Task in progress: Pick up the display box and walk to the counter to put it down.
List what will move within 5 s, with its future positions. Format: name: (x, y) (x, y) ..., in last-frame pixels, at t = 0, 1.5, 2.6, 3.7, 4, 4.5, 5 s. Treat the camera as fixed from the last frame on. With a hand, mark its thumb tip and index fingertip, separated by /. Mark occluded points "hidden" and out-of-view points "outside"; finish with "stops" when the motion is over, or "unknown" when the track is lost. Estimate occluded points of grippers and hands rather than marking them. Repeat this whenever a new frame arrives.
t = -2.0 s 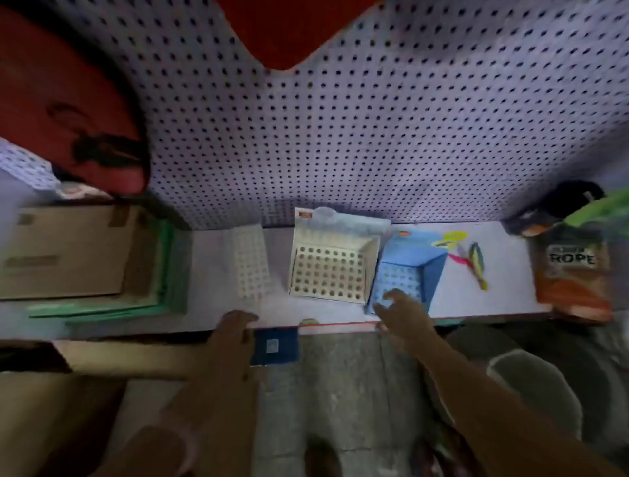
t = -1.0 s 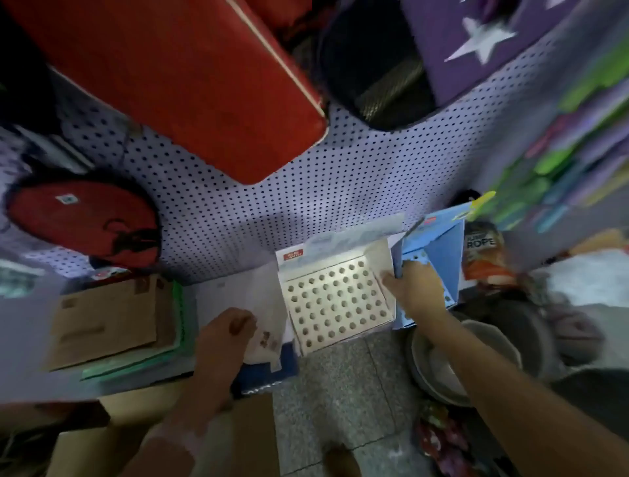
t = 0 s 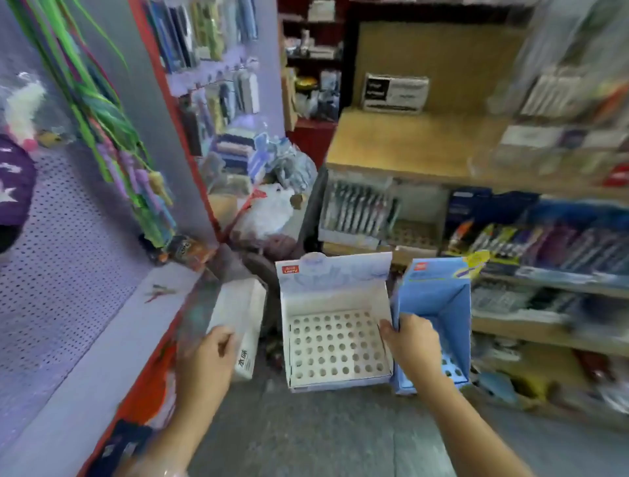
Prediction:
white pen display box: (335, 328) outside outside hidden hidden outside outside
blue pen display box: (434, 323) outside hidden hidden hidden outside outside
clear plastic pen holder with white base: (234, 320) outside outside outside outside outside outside
left hand: (233, 341)/(233, 340) outside outside outside outside outside outside
right hand: (389, 320)/(402, 340) outside unknown

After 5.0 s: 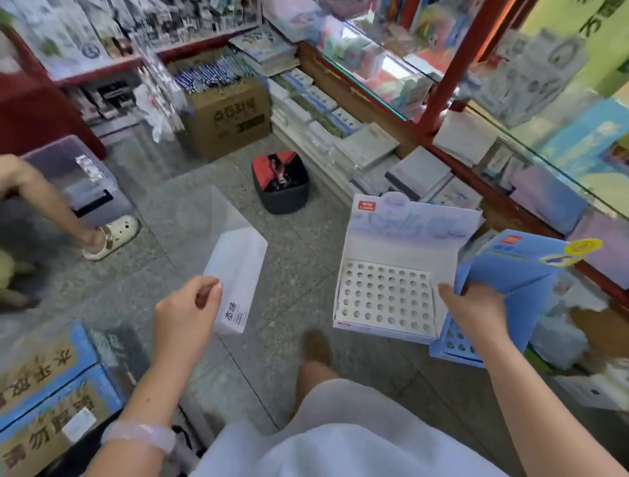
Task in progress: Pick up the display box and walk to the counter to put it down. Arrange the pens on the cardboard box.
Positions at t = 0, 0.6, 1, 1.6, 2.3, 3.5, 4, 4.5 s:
white pen display box: (395, 275) (272, 105) (243, 46) (290, 54) (320, 102) (310, 99) (312, 90) (312, 90)
blue pen display box: (499, 298) (302, 45) outside (303, 31) (324, 98) (329, 96) (314, 84) hidden
clear plastic pen holder with white base: (231, 273) (136, 132) (120, 43) (213, 3) (291, 75) stops
left hand: (216, 286)/(219, 285) (127, 124)/(127, 119) (106, 26)/(109, 29) outside (288, 84)/(289, 77) (300, 105)/(309, 97) (253, 65)/(254, 59) (200, 75)/(190, 71)
right hand: (444, 284)/(458, 303) (290, 76)/(294, 76) (251, 18)/(252, 15) (296, 41)/(294, 42) (319, 97)/(315, 101) (312, 104)/(321, 113) (267, 72)/(266, 67) (242, 59)/(243, 57)

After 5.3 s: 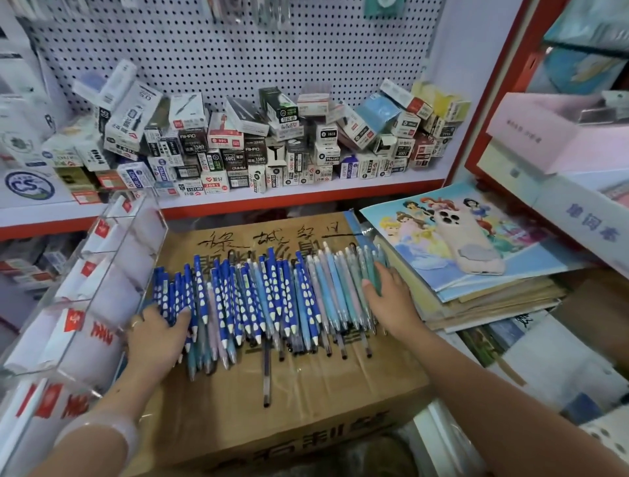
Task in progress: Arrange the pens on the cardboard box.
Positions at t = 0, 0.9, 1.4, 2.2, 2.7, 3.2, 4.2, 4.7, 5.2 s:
pile of blue and pastel pens: (270, 303) (277, 299) (276, 294) (272, 290) (274, 291) (277, 294) (287, 293) (285, 289) (282, 290)
pale pink pen: hidden hidden hidden hidden hidden hidden (211, 385) (211, 385) (195, 409)
left hand: (185, 310)/(161, 311) (248, 296)/(215, 277) (266, 289)/(221, 274) (269, 287)/(226, 272) (266, 282)/(230, 265) (260, 281)/(217, 269) (240, 277)/(217, 270) (226, 301)/(205, 286) (222, 369)/(216, 375)
right hand: (364, 277)/(376, 259) (327, 275)/(344, 253) (316, 274)/(335, 251) (298, 273)/(321, 247) (294, 270)/(316, 247) (319, 266)/(334, 247) (252, 367)/(267, 380) (265, 344)/(275, 327) (262, 333)/(269, 322)

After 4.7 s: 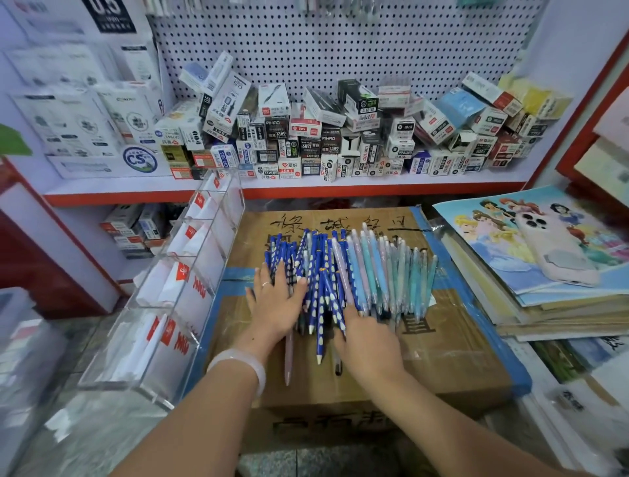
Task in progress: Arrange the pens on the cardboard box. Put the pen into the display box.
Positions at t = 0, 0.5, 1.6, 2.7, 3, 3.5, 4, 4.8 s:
pile of blue and pastel pens: (346, 275) (349, 286) (350, 289) outside stops
handful of blue and pink pens: hidden (288, 329) (268, 299) (346, 306) (479, 330) outside outside outside
blue pen with white dots: hidden hidden hidden hidden (566, 305) outside outside outside
pale pink pen: hidden hidden hidden (371, 352) (499, 372) outside outside outside
pale pink pen: (289, 354) (286, 360) (269, 301) (346, 301) (548, 339) outside outside outside
left hand: (301, 276)/(280, 261) (295, 335)/(287, 341) (275, 294)/(280, 305) (359, 291)/(368, 294) (499, 323)/(511, 324) outside outside outside
right hand: (336, 319)/(344, 306) (337, 308)/(342, 300) (345, 339)/(353, 309) (365, 293)/(360, 304) (567, 292)/(553, 302) outside outside outside

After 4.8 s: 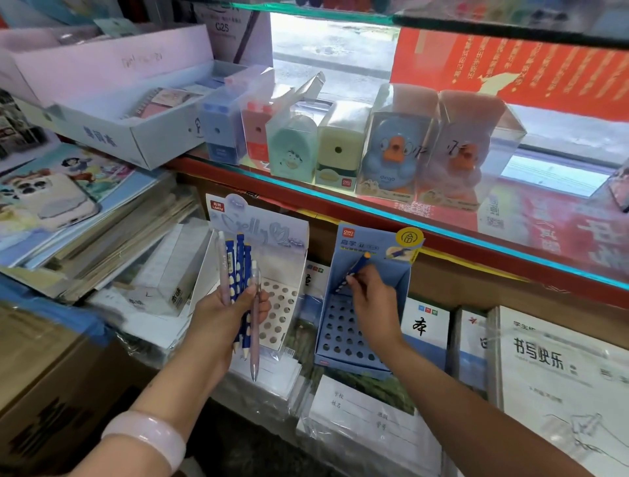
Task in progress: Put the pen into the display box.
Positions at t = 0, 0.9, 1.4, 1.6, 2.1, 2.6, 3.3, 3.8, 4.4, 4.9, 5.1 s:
handful of blue and pink pens: (240, 293) (245, 295) (252, 293) (255, 295) (131, 278) (126, 276) (173, 277) (189, 277) (203, 276) (213, 275) (226, 277)
blue pen with white dots: (352, 274) (333, 284) stops
blue pen with white dots: hidden hidden hidden hidden hidden hidden (170, 276) (313, 251) (346, 277) (341, 286) (340, 286)
blue pen with white dots: hidden hidden hidden hidden hidden hidden hidden hidden hidden (209, 275) (224, 272)
blue pen with white dots: hidden hidden hidden hidden hidden hidden hidden hidden hidden (207, 277) (221, 283)
pale pink pen: (255, 320) (261, 321) (268, 323) (271, 322) (234, 248) (225, 254) (222, 256) stops
pale pink pen: (224, 273) (227, 275) (234, 273) (238, 273) (109, 268) (106, 264) (155, 263) (177, 273) (190, 274) (198, 274) (215, 273)
left hand: (255, 285)/(260, 284) (259, 288)/(266, 287) (271, 290)/(270, 279) (270, 291)/(273, 283) (147, 272)/(158, 270) (141, 269)/(151, 264) (185, 274)/(190, 269) (202, 284)/(206, 283) (207, 283)/(219, 287) (217, 285)/(228, 287) (234, 287)/(245, 290)
right hand: (350, 279)/(351, 282) (331, 290)/(336, 294) (268, 283)/(263, 292) (271, 280)/(267, 288) (238, 239)/(240, 241) (225, 243)/(227, 244) (198, 252)/(192, 267) (330, 235)/(328, 239) (350, 271)/(356, 267) (343, 283)/(349, 275) (326, 270)/(329, 276)

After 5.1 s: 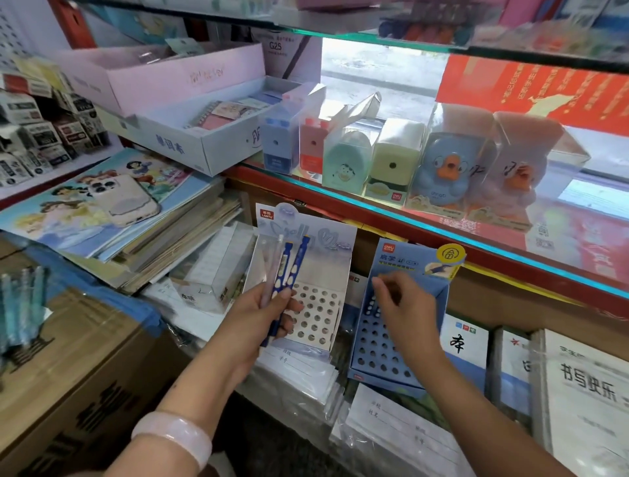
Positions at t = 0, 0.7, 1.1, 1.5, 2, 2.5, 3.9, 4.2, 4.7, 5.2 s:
handful of blue and pink pens: (281, 280) (286, 289) (283, 289) (289, 287) (300, 294) hidden hidden hidden hidden hidden
blue pen with white dots: (292, 275) (382, 280) (411, 294) (394, 297) stops
blue pen with white dots: (278, 285) (289, 291) (286, 290) (293, 289) (301, 303) (384, 286) (405, 300) stops
pale pink pen: (271, 275) (281, 286) (279, 285) (284, 285) (296, 282) (265, 286) (286, 278) (288, 255) (277, 258) (275, 263)
left hand: (288, 290)/(298, 293) (293, 298)/(304, 307) (290, 298)/(301, 304) (293, 296)/(306, 303) (303, 301)/(321, 299) (275, 296)/(290, 298) (284, 297)/(300, 296) (222, 294)/(224, 280) (208, 293)/(206, 275) (203, 300)/(205, 283)
right hand: (373, 280)/(376, 286) (399, 262)/(393, 265) (418, 287)/(417, 284) (398, 293)/(400, 291) (325, 276)/(312, 278) (396, 267)/(394, 271) (291, 263)/(289, 264) (300, 237)/(299, 236) (277, 237)/(280, 236) (279, 258)/(284, 266)

